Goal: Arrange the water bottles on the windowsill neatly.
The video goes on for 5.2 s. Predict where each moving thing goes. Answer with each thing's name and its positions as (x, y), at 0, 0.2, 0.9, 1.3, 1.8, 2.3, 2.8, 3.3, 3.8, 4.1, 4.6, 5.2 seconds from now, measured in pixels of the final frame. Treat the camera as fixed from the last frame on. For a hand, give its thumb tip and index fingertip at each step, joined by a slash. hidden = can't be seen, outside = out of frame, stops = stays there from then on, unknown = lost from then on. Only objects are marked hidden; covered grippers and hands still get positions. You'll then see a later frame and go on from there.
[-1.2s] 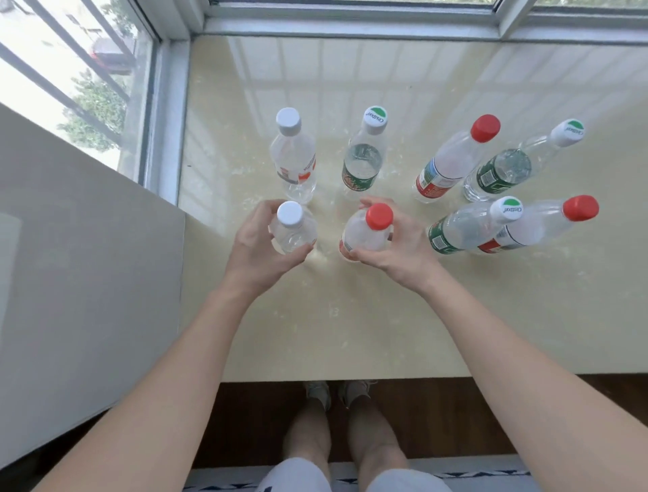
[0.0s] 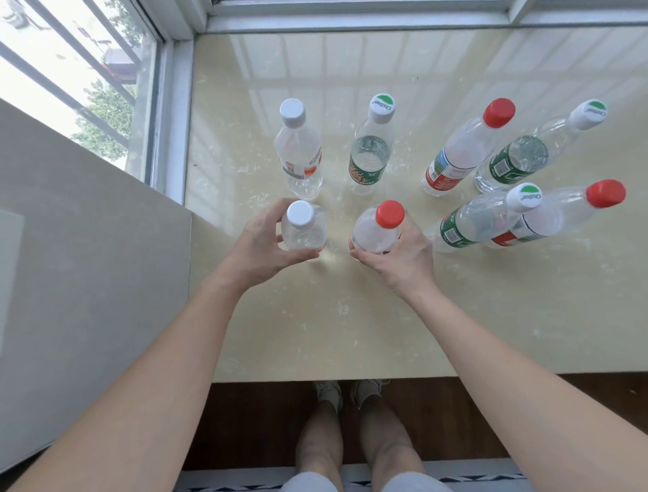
left hand: (320, 250)/(307, 208) (319, 252)/(308, 209) (270, 185)/(244, 145) (323, 147)/(287, 122) (314, 154)/(306, 122) (311, 157)/(302, 122) (306, 140)/(281, 74) (552, 91)/(550, 15) (515, 137)/(482, 98) (505, 139)/(485, 117) (504, 150)/(490, 119) (507, 149)/(489, 119)
right hand: (348, 250)/(375, 219) (347, 251)/(376, 219) (417, 195)/(427, 141) (359, 168)/(381, 106) (363, 154)/(369, 115) (351, 153)/(372, 129) (375, 145)/(411, 91) outside (566, 156)/(563, 100) (549, 161)/(542, 122) (532, 159)/(539, 119) (532, 152)/(540, 123)

